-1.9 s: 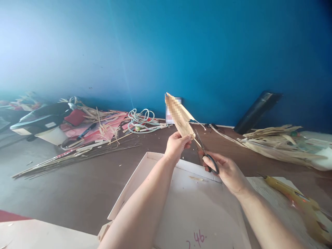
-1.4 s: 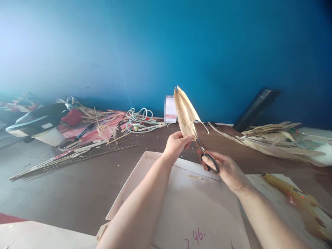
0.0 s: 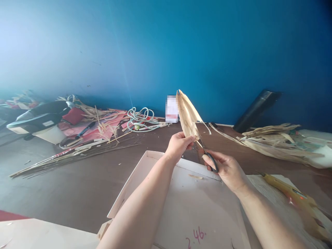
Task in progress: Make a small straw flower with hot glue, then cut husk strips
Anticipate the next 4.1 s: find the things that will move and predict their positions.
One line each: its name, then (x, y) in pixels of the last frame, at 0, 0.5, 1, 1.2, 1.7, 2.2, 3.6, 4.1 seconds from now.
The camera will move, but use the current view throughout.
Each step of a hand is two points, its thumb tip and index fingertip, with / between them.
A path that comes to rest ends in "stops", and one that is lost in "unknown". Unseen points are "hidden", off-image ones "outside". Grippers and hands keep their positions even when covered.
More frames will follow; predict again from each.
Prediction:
dried corn husk: (187, 116) (187, 118) (189, 122) (190, 123) (191, 124) (192, 125) (192, 128) (191, 128)

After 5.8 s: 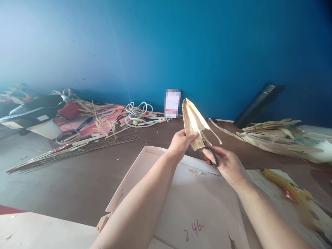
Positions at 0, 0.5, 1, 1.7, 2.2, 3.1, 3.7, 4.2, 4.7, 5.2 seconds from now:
dried corn husk: (193, 124) (188, 121) (178, 113) (199, 124) (230, 118) (205, 106) (200, 103) (199, 106) (179, 105) (175, 109)
black-handled scissors: (207, 147) (204, 147) (215, 143) (219, 141) (234, 139) (207, 121) (206, 120) (205, 122) (192, 121) (204, 133)
small husk strip: hidden hidden (192, 145) (193, 144) (194, 144) (187, 139) (180, 132) (188, 172) hidden hidden
left hand: (200, 132)/(198, 133) (195, 129)/(194, 129) (184, 123)/(183, 125) (204, 136)/(200, 138) (190, 145)/(191, 147) (183, 143)/(185, 145) (177, 138)/(178, 139) (190, 157)/(188, 160) (177, 131)/(173, 129) (175, 133)/(174, 136)
right hand: (204, 151)/(202, 155) (201, 154)/(198, 148) (211, 147)/(208, 142) (209, 146)/(212, 139) (223, 141)/(227, 136) (199, 119)/(205, 119) (198, 119)/(203, 117) (197, 122)/(201, 120) (181, 126)/(188, 121) (193, 140)/(198, 132)

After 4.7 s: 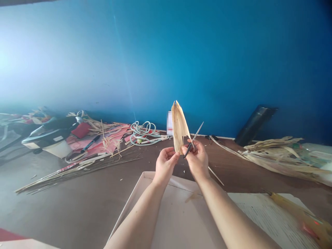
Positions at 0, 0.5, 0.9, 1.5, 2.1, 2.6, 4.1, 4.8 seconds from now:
dried corn husk: (179, 127) (176, 130) (153, 131) (155, 136) (158, 137) (158, 138) (157, 139) (160, 138)
black-handled scissors: (192, 141) (204, 154) (189, 169) (187, 172) (188, 170) (187, 169) (186, 170) (185, 171)
left hand: (179, 151)/(175, 149) (176, 153)/(175, 156) (172, 150)/(170, 151) (178, 153)/(177, 154) (180, 155)/(180, 155) (182, 155)/(181, 157) (178, 153)/(177, 157) (178, 154)/(177, 158)
right hand: (182, 147)/(188, 141) (194, 161)/(198, 153) (184, 176)/(184, 169) (184, 178)/(179, 171) (183, 175)/(179, 169) (183, 175)/(179, 168) (181, 175)/(177, 170) (180, 174)/(177, 172)

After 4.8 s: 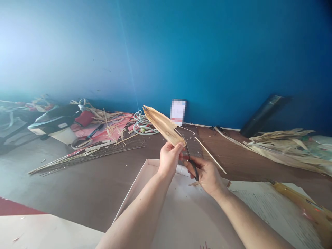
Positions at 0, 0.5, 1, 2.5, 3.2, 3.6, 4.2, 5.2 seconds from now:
dried corn husk: (164, 127) (166, 125) (170, 121) (200, 133) (202, 133) (200, 132) (171, 123) (174, 124)
black-handled scissors: (190, 159) (195, 154) (190, 160) (204, 154) (204, 154) (203, 154) (191, 159) (191, 159)
left hand: (183, 142)/(181, 147) (182, 142)/(181, 145) (181, 142)/(179, 146) (189, 153)/(187, 157) (186, 149)/(183, 154) (190, 153)/(187, 156) (186, 144)/(183, 144) (186, 146)/(185, 146)
right hand: (185, 162)/(181, 160) (189, 157)/(186, 155) (187, 164)/(183, 165) (198, 159)/(195, 156) (199, 159)/(195, 155) (198, 161)/(194, 156) (186, 164)/(181, 159) (187, 163)/(181, 160)

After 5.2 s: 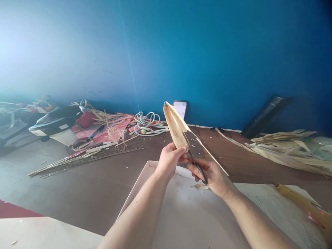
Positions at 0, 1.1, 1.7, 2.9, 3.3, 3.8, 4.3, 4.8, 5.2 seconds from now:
dried corn husk: (176, 126) (179, 128) (179, 128) (185, 132) (186, 131) (189, 128) (191, 127) (192, 127) (194, 126)
left hand: (188, 148)/(186, 148) (189, 146)/(187, 150) (189, 146)/(188, 150) (192, 150)/(189, 156) (192, 150)/(190, 155) (189, 148)/(185, 154) (188, 148)/(184, 152) (186, 146)/(182, 150) (183, 145)/(181, 149)
right hand: (189, 165)/(183, 161) (188, 165)/(183, 160) (189, 165)/(184, 159) (191, 164)/(187, 161) (192, 164)/(187, 159) stops

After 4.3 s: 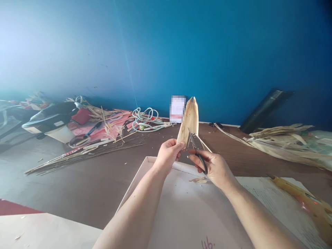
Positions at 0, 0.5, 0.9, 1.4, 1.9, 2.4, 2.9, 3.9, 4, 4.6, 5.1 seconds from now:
dried corn husk: (189, 122) (191, 121) (192, 121) (193, 122) (195, 125) (197, 124) (200, 126) (202, 130) (202, 130) (202, 130) (197, 126)
black-handled scissors: (198, 154) (197, 153) (197, 153) (197, 153) (197, 151) (198, 152) (199, 153) (205, 153) (205, 153) (207, 154) (203, 153)
left hand: (186, 143)/(183, 147) (184, 141)/(181, 145) (182, 141)/(179, 144) (181, 140)/(177, 143) (182, 140)/(178, 145) (182, 140)/(177, 145) (180, 139)/(175, 143) (179, 141)/(176, 145) (179, 141)/(176, 145) (182, 145)/(179, 148) (183, 146)/(180, 148)
right hand: (190, 156)/(188, 153) (190, 156)/(188, 153) (189, 156)/(188, 153) (190, 156)/(189, 154) (190, 156)/(190, 153) (191, 156)/(190, 154) (193, 156)/(191, 155) (201, 160)/(196, 159) (201, 160)/(197, 159) (203, 161)/(199, 159) (198, 161)/(195, 156)

